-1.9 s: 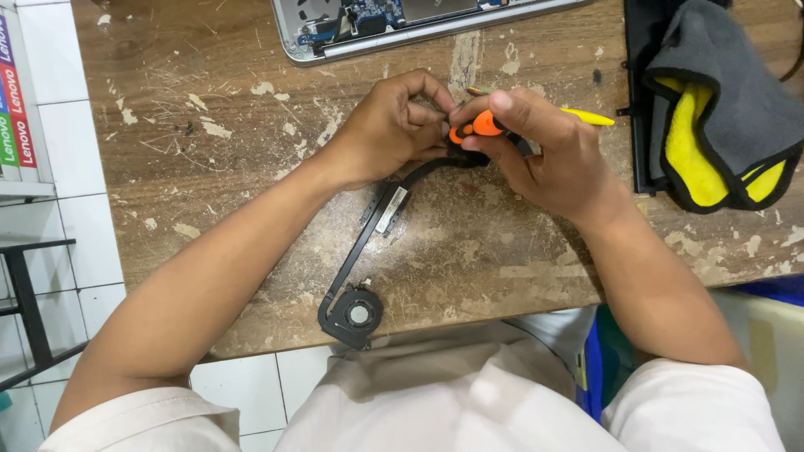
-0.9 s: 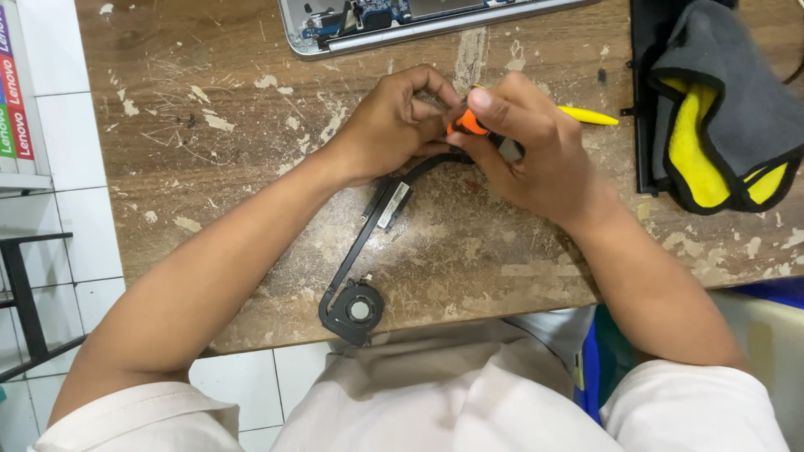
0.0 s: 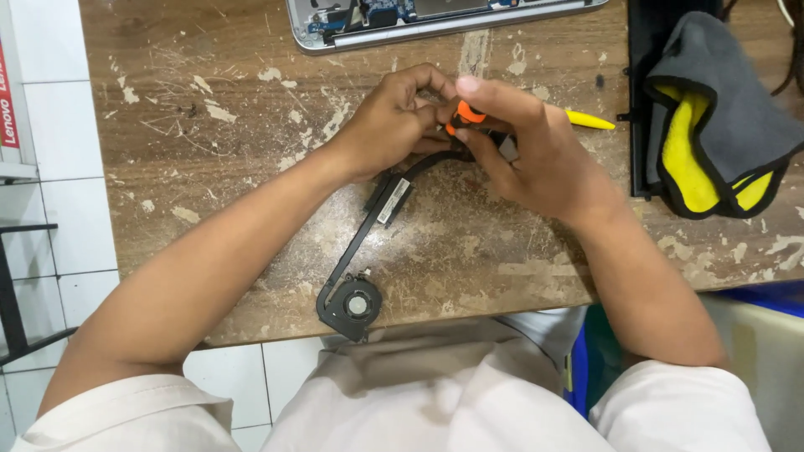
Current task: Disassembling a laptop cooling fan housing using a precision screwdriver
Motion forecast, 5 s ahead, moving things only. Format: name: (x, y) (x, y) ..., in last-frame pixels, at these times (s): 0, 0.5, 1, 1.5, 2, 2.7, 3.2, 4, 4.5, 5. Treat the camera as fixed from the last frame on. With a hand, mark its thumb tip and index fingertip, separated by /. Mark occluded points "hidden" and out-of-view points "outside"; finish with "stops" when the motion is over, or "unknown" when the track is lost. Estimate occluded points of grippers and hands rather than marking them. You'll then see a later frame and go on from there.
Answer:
orange and black precision screwdriver: (469, 113) (464, 111) (542, 80) (532, 63) (505, 65) (530, 57) (558, 54) (560, 53) (567, 53) (576, 47)
left hand: (448, 108)/(454, 109) (429, 87)/(451, 96) (446, 114)/(465, 102) (452, 159)/(466, 125) (448, 142)/(440, 98) (438, 128)/(437, 81) (446, 106)/(457, 104) (453, 115)/(460, 119) (452, 112)/(462, 112) (424, 45)/(436, 15)
right hand: (465, 135)/(474, 92) (453, 122)/(461, 88) (498, 101)/(594, 33) (521, 69)/(570, 41) (500, 71)/(530, 53) (528, 51)/(564, 29) (563, 35)/(597, 14) (558, 42)/(597, 14) (538, 55)/(607, 4) (555, 44)/outside

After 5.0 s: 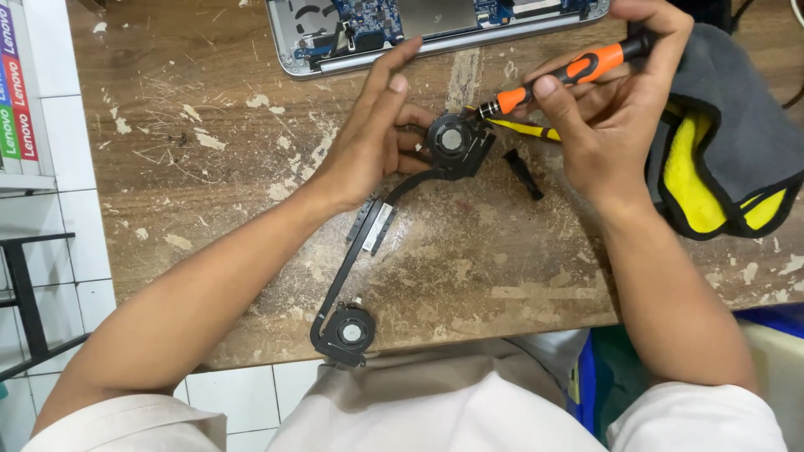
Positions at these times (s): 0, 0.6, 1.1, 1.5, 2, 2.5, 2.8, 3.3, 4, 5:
orange and black precision screwdriver: (560, 77) (552, 99) (514, 130) (497, 149) (479, 166) (468, 177) (467, 174) (478, 163) (497, 155) (486, 93)
left hand: (401, 79)/(419, 41) (444, 181)/(445, 109) (442, 165)/(443, 105) (442, 165)/(443, 105) (440, 169)/(442, 105) (443, 169)/(443, 103) (442, 173)/(443, 105) (437, 166)/(441, 105) (431, 154)/(443, 107) (445, 178)/(424, 122)
right hand: (538, 72)/(615, 27) (520, 113)/(601, 54) (496, 156)/(569, 84) (484, 167)/(536, 119) (476, 179)/(493, 155) (458, 186)/(473, 169) (464, 183)/(468, 167) (459, 175)/(484, 149) (476, 173)/(529, 128) (481, 97)/(516, 84)

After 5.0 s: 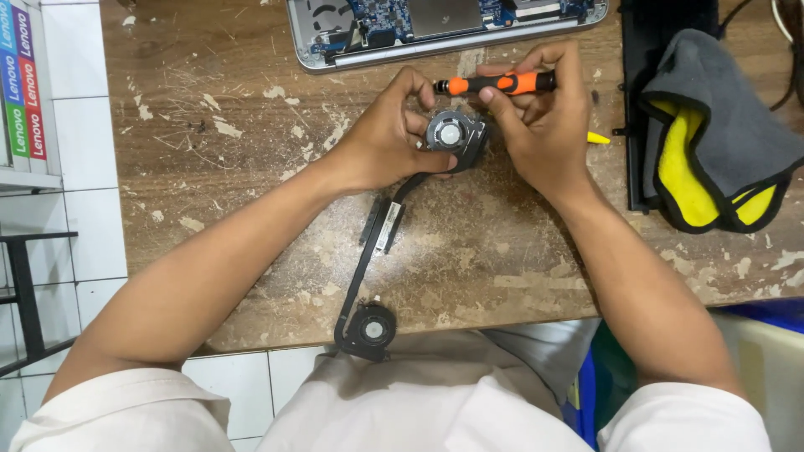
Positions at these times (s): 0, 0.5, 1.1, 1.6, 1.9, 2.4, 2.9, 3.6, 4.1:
orange and black precision screwdriver: (492, 84) (524, 64) (558, 66) (549, 70) (545, 70) (552, 67) (545, 74) stops
left hand: (452, 167)/(433, 113) (446, 169)/(438, 115) (455, 135)/(455, 103) (459, 137)/(462, 135) (460, 137)/(461, 136) (462, 148)/(459, 149) stops
right hand: (487, 89)/(520, 75) (526, 60)/(572, 37) (558, 55)/(629, 12) (545, 62)/(611, 14) (540, 69)/(600, 17) (548, 64)/(612, 14) (534, 81)/(598, 13) (527, 86)/(581, 8) (520, 81)/(591, 14)

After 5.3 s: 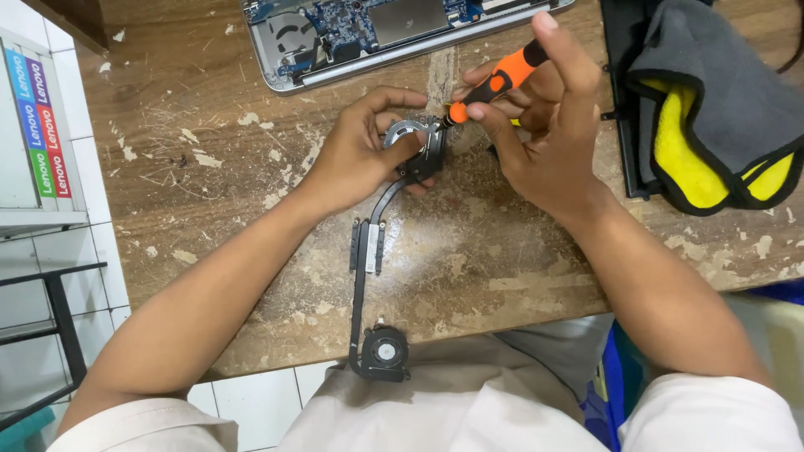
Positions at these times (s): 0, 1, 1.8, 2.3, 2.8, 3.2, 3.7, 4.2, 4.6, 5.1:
orange and black precision screwdriver: (495, 84) (476, 98) (464, 107) (457, 114) (460, 117) (456, 116) (457, 107) (451, 118) (460, 107) (500, 88)
black dual-fan laptop heatsink assembly: (364, 249) (364, 253) (364, 254) (365, 253) (365, 254) (364, 254) (363, 252) (365, 254) (361, 244) (359, 225)
left hand: (425, 137)/(428, 107) (428, 136)/(433, 147) (427, 136)/(432, 148) (428, 138)/(434, 147) (427, 138)/(432, 149) (427, 138)/(433, 151) (426, 138)/(435, 150) (423, 148)/(426, 154) (437, 141)/(439, 145) (458, 154)/(464, 147)
right hand: (475, 106)/(540, 30) (466, 120)/(516, 69) (461, 127)/(489, 88) (465, 124)/(481, 100) (443, 136)/(483, 97) (445, 136)/(466, 97) (437, 129)/(473, 87) (442, 137)/(459, 99) (450, 121)/(463, 83) (477, 114)/(510, 45)

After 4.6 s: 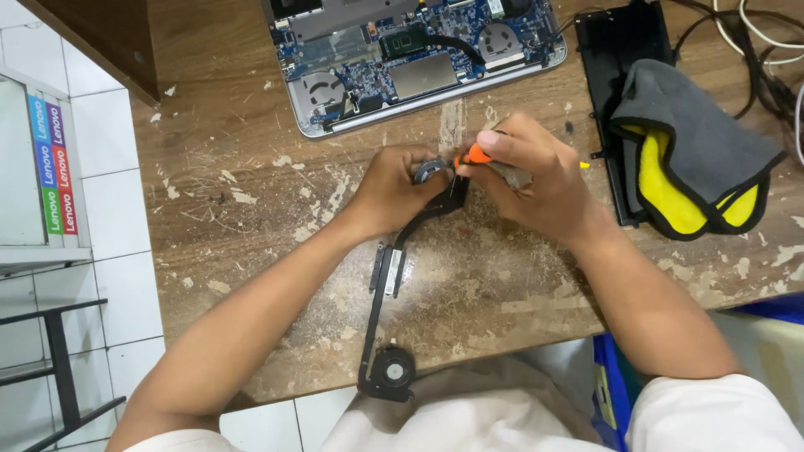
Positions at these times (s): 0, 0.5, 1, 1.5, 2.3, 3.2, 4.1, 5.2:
orange and black precision screwdriver: (476, 154) (509, 140) (497, 157) (486, 161) (489, 156) (488, 158) (485, 157) (481, 158)
black dual-fan laptop heatsink assembly: (384, 272) (381, 255) stops
left hand: (451, 181)/(452, 184) (469, 191)/(473, 185) (463, 186)/(469, 179) (456, 187)/(470, 173) (457, 189)/(466, 182) (458, 180)/(470, 170) (459, 182)/(470, 177) (459, 181)/(466, 176)
right hand: (466, 165)/(480, 137) (489, 159)/(517, 108) (485, 178)/(490, 144) (500, 177)/(496, 152) (473, 178)/(504, 137) (465, 180)/(504, 144) (481, 174)/(499, 137) (481, 173)/(488, 141)

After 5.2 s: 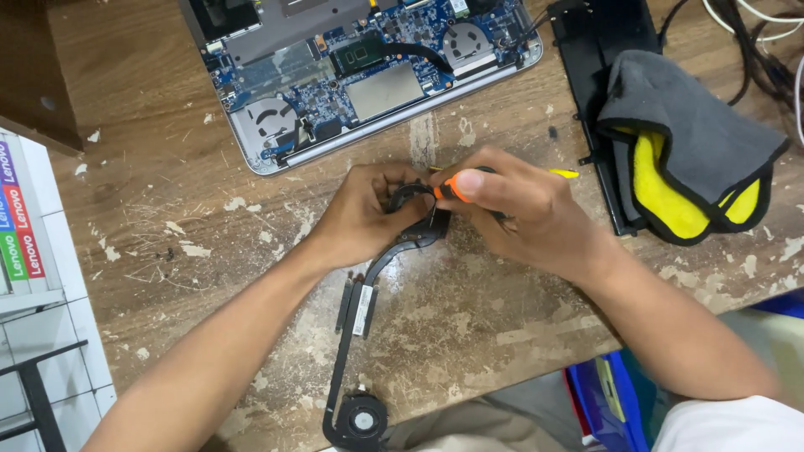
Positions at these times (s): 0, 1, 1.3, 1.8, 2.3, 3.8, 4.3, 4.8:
orange and black precision screwdriver: (455, 188) (451, 189) (458, 189) (468, 187) (483, 169) (521, 164) stops
black dual-fan laptop heatsink assembly: (353, 308) (359, 307) (359, 312) (359, 311) (363, 307) (367, 304) (371, 297) (375, 294)
left hand: (435, 205)/(442, 200) (431, 201)/(436, 200) (436, 208)/(441, 202) (435, 207)/(439, 203) (439, 207)/(437, 194) (439, 219)/(438, 191) (438, 213)/(441, 184) (438, 221)/(449, 165)
right hand: (458, 199)/(459, 178) (456, 196)/(456, 181) (451, 208)/(466, 176) (459, 206)/(476, 177) (467, 185)/(521, 157) (484, 186)/(581, 132) (484, 185)/(586, 124) (483, 186)/(585, 122)

